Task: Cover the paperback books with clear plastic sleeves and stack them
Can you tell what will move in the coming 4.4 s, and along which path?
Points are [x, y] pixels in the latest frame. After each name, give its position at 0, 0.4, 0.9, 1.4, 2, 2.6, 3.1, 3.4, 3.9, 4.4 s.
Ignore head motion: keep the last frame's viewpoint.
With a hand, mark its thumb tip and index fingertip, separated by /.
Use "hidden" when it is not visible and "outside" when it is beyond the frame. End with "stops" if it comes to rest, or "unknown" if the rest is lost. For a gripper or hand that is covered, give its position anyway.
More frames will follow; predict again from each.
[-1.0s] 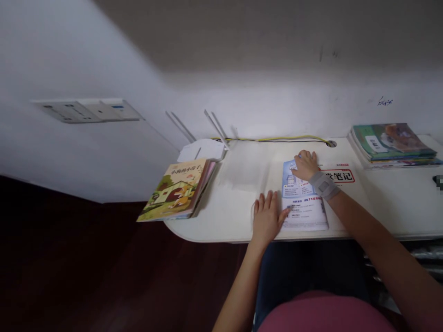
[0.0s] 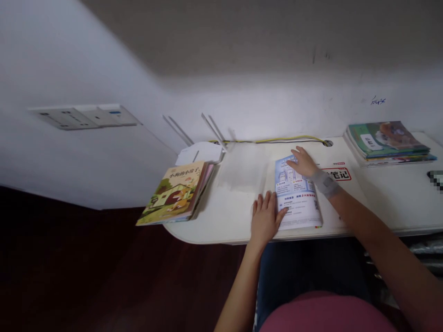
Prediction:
orange Chinese workbook: [318, 192] [316, 193] [316, 194] [315, 194] [314, 195] [314, 195] [312, 195] [312, 195] [310, 194] [306, 196]
large clear plastic sleeve: [267, 183] [264, 182] [263, 182] [266, 183] [261, 189] [258, 197] [256, 197] stops
left hand: [284, 209]/[274, 193] [283, 208]/[271, 191] [282, 209]/[272, 192] [279, 210]/[269, 193] [260, 210]/[255, 196] [247, 207]/[245, 196] [245, 208]/[240, 195] [245, 208]/[239, 195] [245, 208]/[240, 195] [249, 205]/[239, 186]
right hand: [289, 162]/[291, 152] [292, 189]/[293, 171] [292, 189]/[292, 172] [299, 204]/[300, 183] [298, 205]/[295, 187] [296, 196]/[297, 176] [291, 186]/[294, 167] [286, 183]/[293, 167] [285, 232]/[283, 209] [295, 233]/[283, 216]

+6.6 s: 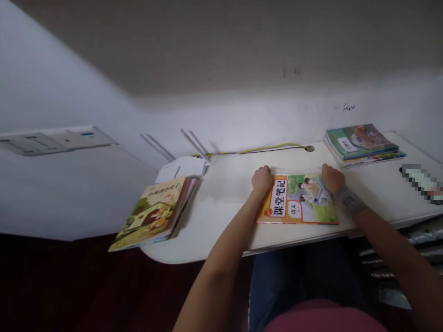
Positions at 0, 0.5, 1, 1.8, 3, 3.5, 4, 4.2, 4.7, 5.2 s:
orange Chinese workbook: [299, 198] [298, 197] [295, 199] [296, 198] [295, 196] [296, 199] [296, 199] [296, 199] [296, 199] [295, 171]
large clear plastic sleeve: [299, 191] [298, 197] [295, 199] [296, 197] [295, 196] [296, 199] [296, 199] [296, 199] [295, 200] [292, 172]
left hand: [269, 172]/[271, 172] [287, 176]/[281, 170] [292, 186]/[286, 174] [269, 184]/[261, 176] [264, 174]/[262, 185] [270, 180]/[272, 176] [272, 179]/[270, 179] [277, 174]/[271, 178] [267, 202]/[265, 204] [263, 190]/[259, 183]
right hand: [324, 172]/[321, 171] [319, 168]/[316, 168] [285, 180]/[283, 175] [289, 185]/[287, 176] [319, 166]/[323, 175] [305, 176]/[303, 172] [316, 181]/[315, 171] [315, 181]/[315, 171] [315, 181]/[314, 171] [318, 178]/[313, 173]

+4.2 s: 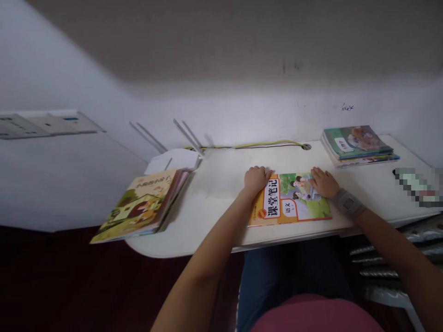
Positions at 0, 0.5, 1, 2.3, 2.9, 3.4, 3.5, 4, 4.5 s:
orange Chinese workbook: [290, 197] [289, 198] [289, 169] [355, 137] stops
large clear plastic sleeve: [290, 197] [289, 198] [287, 170] [355, 138] hidden hidden hidden hidden hidden
small clear plastic sleeve: [218, 173] [218, 173] [218, 173] [218, 173] [218, 173] [222, 173] [222, 173] [259, 168] [284, 177]
left hand: [272, 172]/[266, 176] [260, 199]/[259, 201] [256, 187]/[253, 180] [337, 143]/[333, 142] [267, 183]/[269, 181] [239, 185]/[238, 185] [235, 184]/[237, 186] [261, 180]/[263, 172] [258, 192]/[262, 187]
right hand: [310, 180]/[310, 171] [310, 180]/[310, 171] [313, 178]/[308, 173] [312, 178]/[310, 175] [314, 178]/[310, 173] [314, 179]/[311, 174] [314, 179]/[311, 174] [298, 190]/[301, 171] [318, 197]/[309, 185]

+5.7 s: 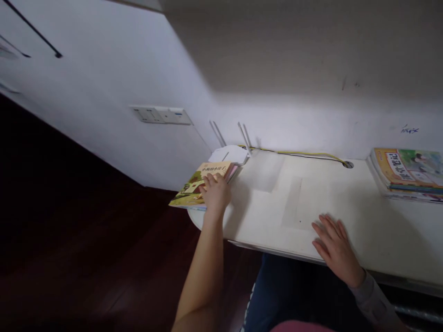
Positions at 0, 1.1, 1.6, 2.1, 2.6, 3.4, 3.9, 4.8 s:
yellow picture book with a house: [201, 184] [277, 180] [321, 206] [305, 202] [300, 203] [302, 202] [302, 200] [309, 202]
left hand: [228, 184]/[219, 174] [261, 190]/[260, 177] [307, 202]/[308, 196] [288, 200]/[286, 189] [286, 208]/[281, 201] [283, 209]/[281, 204] [290, 210]/[284, 195] [341, 229]/[346, 218]
right hand: [316, 242]/[312, 227] [316, 242]/[310, 229] [351, 236]/[341, 222] [348, 235]/[339, 221] [322, 235]/[326, 219] [318, 233]/[321, 220] [318, 232]/[320, 219] [352, 238]/[349, 226]

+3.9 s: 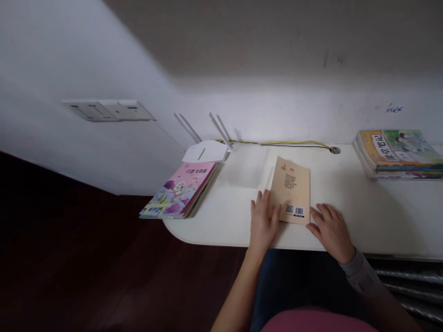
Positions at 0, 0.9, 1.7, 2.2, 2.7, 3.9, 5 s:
yellow picture book with a house: [290, 193] [298, 194] [296, 198] [296, 197] [296, 200] [304, 197] [311, 198]
left hand: [277, 206]/[270, 191] [330, 218]/[335, 205] [332, 220]/[336, 207] [331, 217]/[334, 205] [335, 224]/[337, 210] [279, 202]/[270, 188] [281, 204]/[277, 194]
right hand: [308, 223]/[309, 210] [341, 225]/[337, 213] [343, 223]/[340, 209] [344, 223]/[346, 205] [341, 225]/[347, 204] [304, 230]/[304, 206] [312, 228]/[314, 207]

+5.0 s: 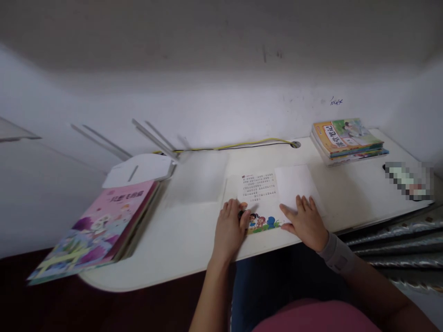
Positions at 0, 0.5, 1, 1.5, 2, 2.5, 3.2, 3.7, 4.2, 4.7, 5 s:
small clear plastic sleeve: [233, 190] [233, 192] [236, 203] [278, 198] [255, 206] [257, 202] [255, 204] [243, 200] stops
yellow picture book with a house: [278, 197] [281, 197] [283, 197] [296, 202] [304, 195] [305, 193] [300, 195] [297, 194] [292, 196] stops
left hand: [246, 212]/[241, 202] [247, 211]/[243, 204] [230, 211]/[232, 211] [274, 185]/[270, 189] [223, 221]/[221, 216] [298, 222]/[285, 202] [297, 224]/[285, 203] [263, 220]/[250, 204] [265, 219]/[251, 203] stops
right hand: [282, 227]/[281, 205] [287, 226]/[286, 205] [278, 234]/[278, 210] [298, 223]/[294, 200] [323, 202]/[328, 188] [329, 199]/[326, 188] [292, 191]/[280, 178] [268, 204]/[260, 193] [268, 178]/[269, 159] [270, 183]/[270, 172] [271, 184]/[273, 175]

